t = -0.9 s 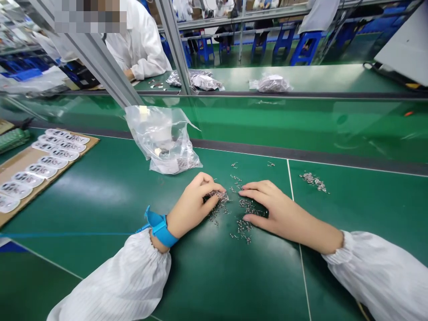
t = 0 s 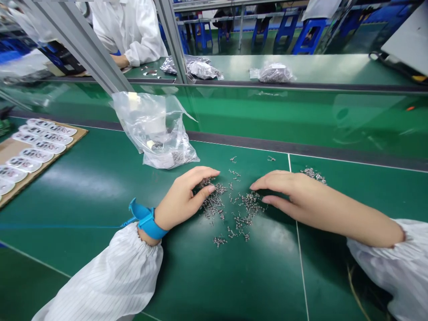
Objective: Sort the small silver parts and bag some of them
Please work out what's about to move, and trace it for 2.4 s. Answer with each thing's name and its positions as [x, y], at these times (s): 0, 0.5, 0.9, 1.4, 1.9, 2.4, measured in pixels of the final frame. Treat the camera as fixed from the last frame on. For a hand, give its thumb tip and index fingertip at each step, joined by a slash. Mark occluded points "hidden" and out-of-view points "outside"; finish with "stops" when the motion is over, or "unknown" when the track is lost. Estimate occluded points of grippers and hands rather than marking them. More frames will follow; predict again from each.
clear parts bag with white label: [163, 141] [163, 141] [163, 141] [163, 141] [148, 146] [81, 141]
left hand: [214, 187]/[221, 175] [228, 194]/[225, 193] [203, 182]/[211, 180] [132, 153]/[136, 144] [129, 149]/[126, 152] [78, 151]/[78, 149]
right hand: [263, 198]/[248, 191] [241, 203]/[239, 209] [258, 192]/[241, 194] [310, 219]/[293, 211] [313, 232]/[292, 224] [175, 154]/[166, 145]

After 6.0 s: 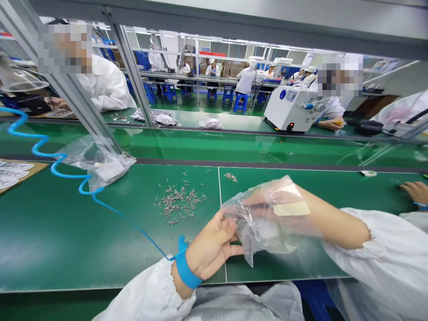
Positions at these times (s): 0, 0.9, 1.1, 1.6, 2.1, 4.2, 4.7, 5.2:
clear parts bag with yellow sticker: [267, 218] [255, 170] [253, 167] [246, 170] [221, 162] [249, 220] [246, 210] [234, 187]
pinch of small silver parts: hidden hidden hidden [254, 143] [247, 159] hidden hidden hidden
pinch of small silver parts: hidden hidden hidden hidden hidden hidden [247, 186] [253, 150]
left hand: [238, 217]/[242, 208] [240, 182]/[238, 176] [240, 182]/[238, 176] [237, 180]/[235, 176] [218, 176]/[217, 171] [239, 219]/[239, 212] [240, 220]/[238, 205] [230, 198]/[230, 185]

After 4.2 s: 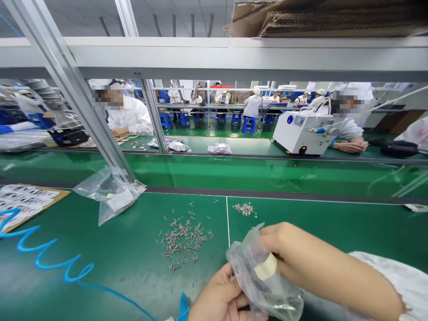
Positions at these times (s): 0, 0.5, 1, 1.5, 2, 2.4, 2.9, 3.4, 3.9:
clear parts bag with yellow sticker: [263, 278] [258, 266] [244, 228] [162, 206] [137, 194] [132, 193] [139, 191] stops
pinch of small silver parts: hidden [258, 234] [262, 190] [253, 205] hidden hidden hidden hidden hidden
left hand: [251, 273]/[251, 261] [252, 276]/[250, 251] [240, 242]/[239, 223] [163, 220]/[163, 206] [125, 206]/[130, 195] [133, 205]/[127, 202] [141, 205]/[131, 200] [144, 207]/[134, 206] [185, 220]/[186, 207]

